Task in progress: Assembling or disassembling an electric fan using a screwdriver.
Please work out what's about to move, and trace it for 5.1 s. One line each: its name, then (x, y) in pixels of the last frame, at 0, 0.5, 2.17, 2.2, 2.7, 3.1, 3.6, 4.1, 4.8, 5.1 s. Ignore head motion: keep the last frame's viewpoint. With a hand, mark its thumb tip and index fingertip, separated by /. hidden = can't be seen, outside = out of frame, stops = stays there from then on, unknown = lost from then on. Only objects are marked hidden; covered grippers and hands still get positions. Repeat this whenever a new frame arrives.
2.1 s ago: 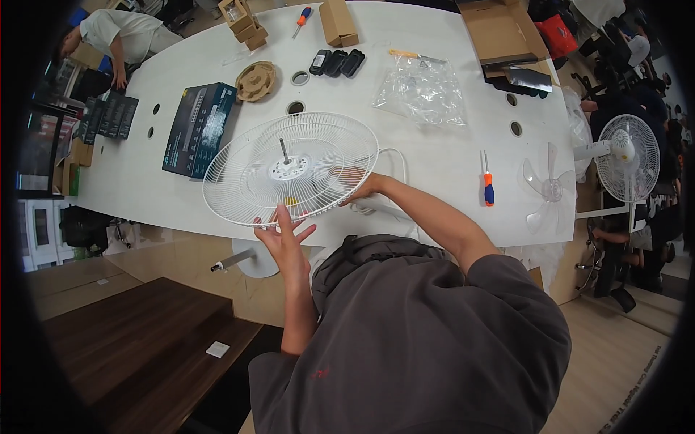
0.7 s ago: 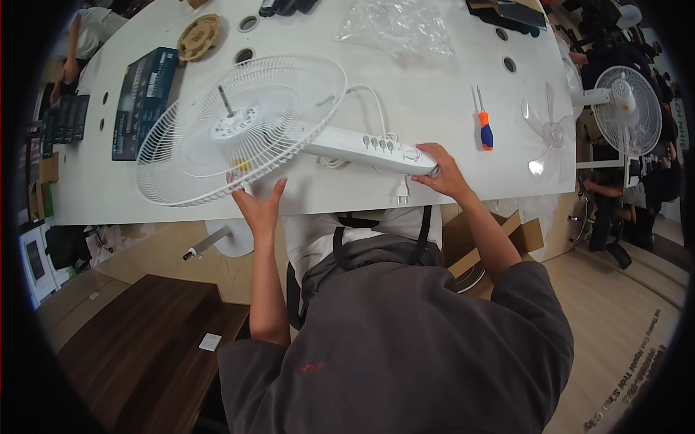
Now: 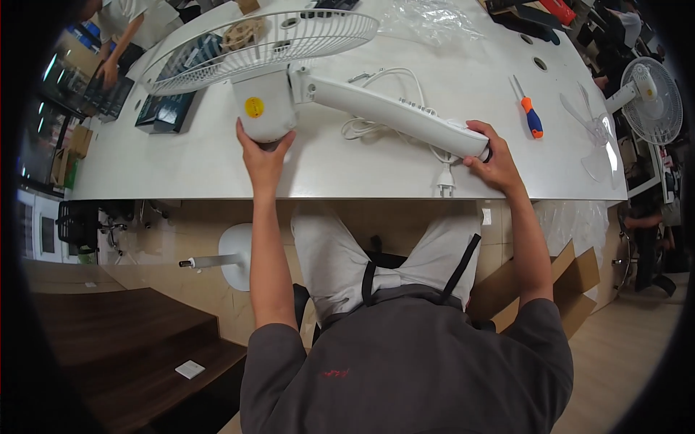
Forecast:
white fan body with rear grille: (280, 85) (267, 82) (402, 110) stops
round white front fan grille: (521, 327) (521, 327) (521, 327) (521, 327) (506, 320) (526, 316) (527, 293) (539, 306) stops
left hand: (295, 134)/(240, 118) (293, 122)/(244, 116) (441, 201)/(442, 181) (473, 219)/(485, 198) (520, 237)/(534, 222) (513, 264)/(529, 250) (489, 334)/(511, 324) (471, 341)/(491, 337) (472, 341)/(490, 337) (476, 338)/(494, 333)
right hand: (460, 164)/(470, 126) (464, 154)/(466, 119) (564, 314)/(563, 317) (558, 322)/(556, 325) (482, 344)/(492, 349) (503, 324)/(513, 329) (493, 312)/(488, 307) (448, 318)/(448, 320) (452, 330)/(450, 338) (453, 341)/(450, 350)

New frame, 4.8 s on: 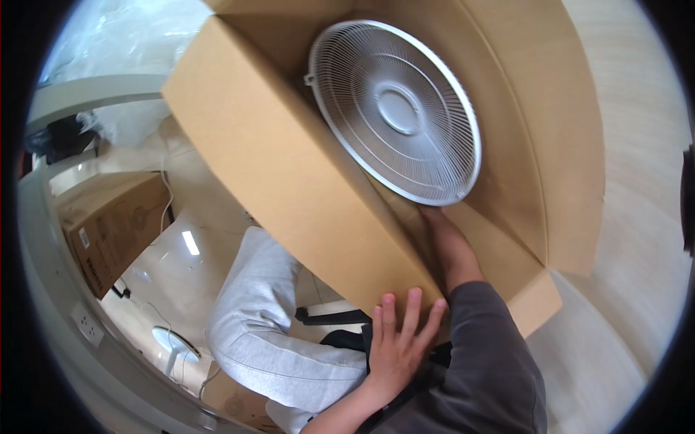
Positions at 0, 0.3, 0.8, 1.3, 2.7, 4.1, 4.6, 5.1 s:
white round blade nut: hidden hidden hidden (173, 420) outside outside stops
left hand: (433, 330)/(438, 302) (430, 327)/(432, 299) (416, 318)/(392, 306) outside outside (159, 401)/(144, 394) (136, 390)/(126, 381) (187, 433)/(178, 425)
right hand: (418, 178)/(430, 172) (436, 193)/(450, 189) (453, 117)/(449, 96) (180, 426)/(150, 406) outside unknown

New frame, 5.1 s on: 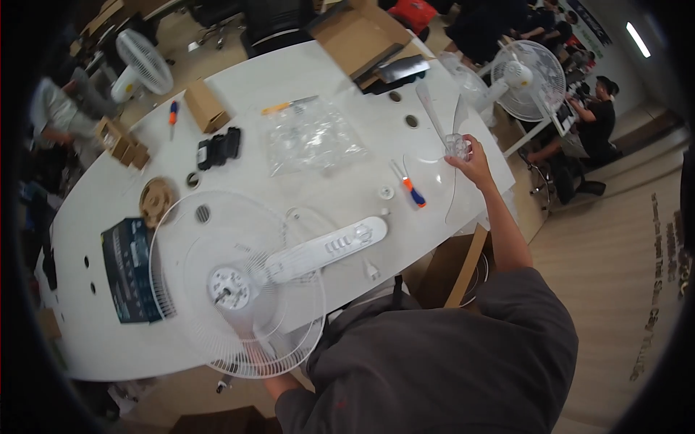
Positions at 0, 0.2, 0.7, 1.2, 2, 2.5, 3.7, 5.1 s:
white fan body with rear grille: (244, 284) (248, 267) (238, 266) (240, 266) (243, 266) (241, 265) stops
clear plastic fan blade: (457, 146) (363, 193) (289, 228) (276, 240) (205, 195) (188, 224) (209, 274) (224, 268)
left hand: (303, 192)/(293, 178) (232, 264)/(221, 254) (183, 328)/(159, 331) unknown
right hand: (446, 161)/(462, 139) (361, 223)/(366, 169) (301, 251)/(285, 200) (294, 262)/(272, 213) (243, 155)/(200, 186) (206, 184)/(196, 206) (231, 293)/(203, 250) (258, 284)/(227, 244)

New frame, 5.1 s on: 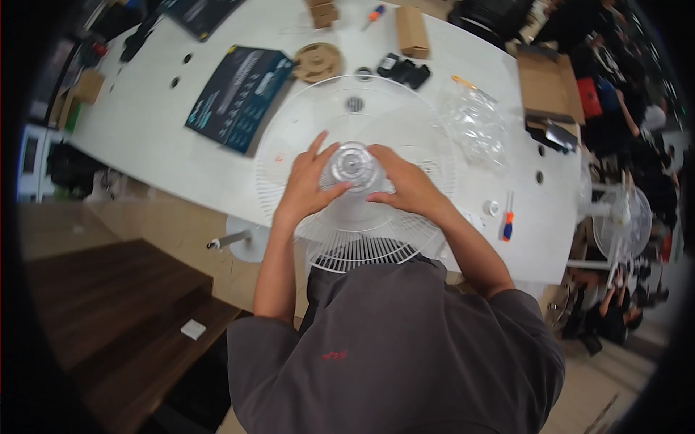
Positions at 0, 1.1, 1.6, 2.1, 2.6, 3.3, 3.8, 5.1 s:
white round blade nut: (491, 207) (507, 163) (359, 154) (353, 151) (355, 153) (355, 157) stops
left hand: (345, 186)/(336, 146) (355, 181)/(341, 145) (369, 182)/(349, 137) (369, 192)/(341, 129) stops
right hand: (369, 199)/(370, 150) (504, 160)/(503, 155) (360, 163)/(355, 143) (360, 157)/(347, 146) (364, 155)/(350, 146) (371, 155)/(354, 156) (349, 171)/(370, 152) (369, 166)/(346, 154)

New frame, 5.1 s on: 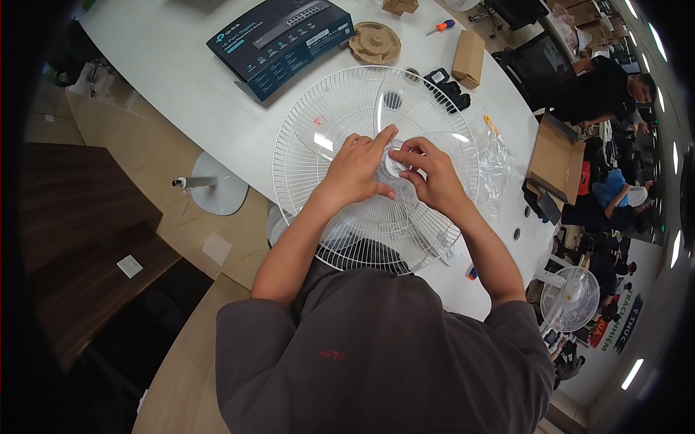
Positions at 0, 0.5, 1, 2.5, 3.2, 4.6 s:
white round blade nut: (395, 162) (397, 161) (391, 162) (395, 161) (386, 163) (375, 162)
clear plastic fan blade: (393, 165) (394, 164) (390, 165) (391, 164) (381, 166) (368, 161)
left hand: (393, 202)/(394, 130) (391, 202)/(392, 130) (392, 202)/(392, 130) (388, 195)/(396, 142) (379, 196)/(390, 143) (370, 192)/(377, 129)
right hand: (407, 174)/(393, 154) (399, 177)/(401, 154) (403, 176)/(392, 160) (388, 173)/(399, 152) (383, 173)/(392, 152) (370, 167)/(378, 145)

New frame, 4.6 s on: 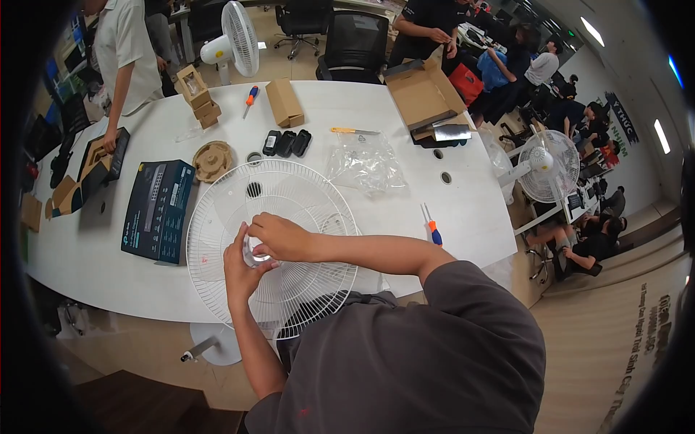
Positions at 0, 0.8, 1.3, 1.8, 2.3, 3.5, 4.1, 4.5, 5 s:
white round blade nut: (257, 248) (265, 233) stops
clear plastic fan blade: (257, 251) (266, 237) stops
left hand: (278, 269)/(244, 225) (285, 259)/(249, 218) (287, 261)/(246, 220) (289, 258)/(247, 216) (289, 260)/(245, 218) (288, 262)/(240, 217) stops
right hand: (258, 254)/(248, 236) (265, 252)/(260, 224) (265, 248)/(261, 223) (269, 245)/(251, 231) (265, 236)/(256, 224) (267, 246)/(248, 232) (265, 253)/(249, 235) (262, 260)/(255, 251) (258, 235)/(255, 220)

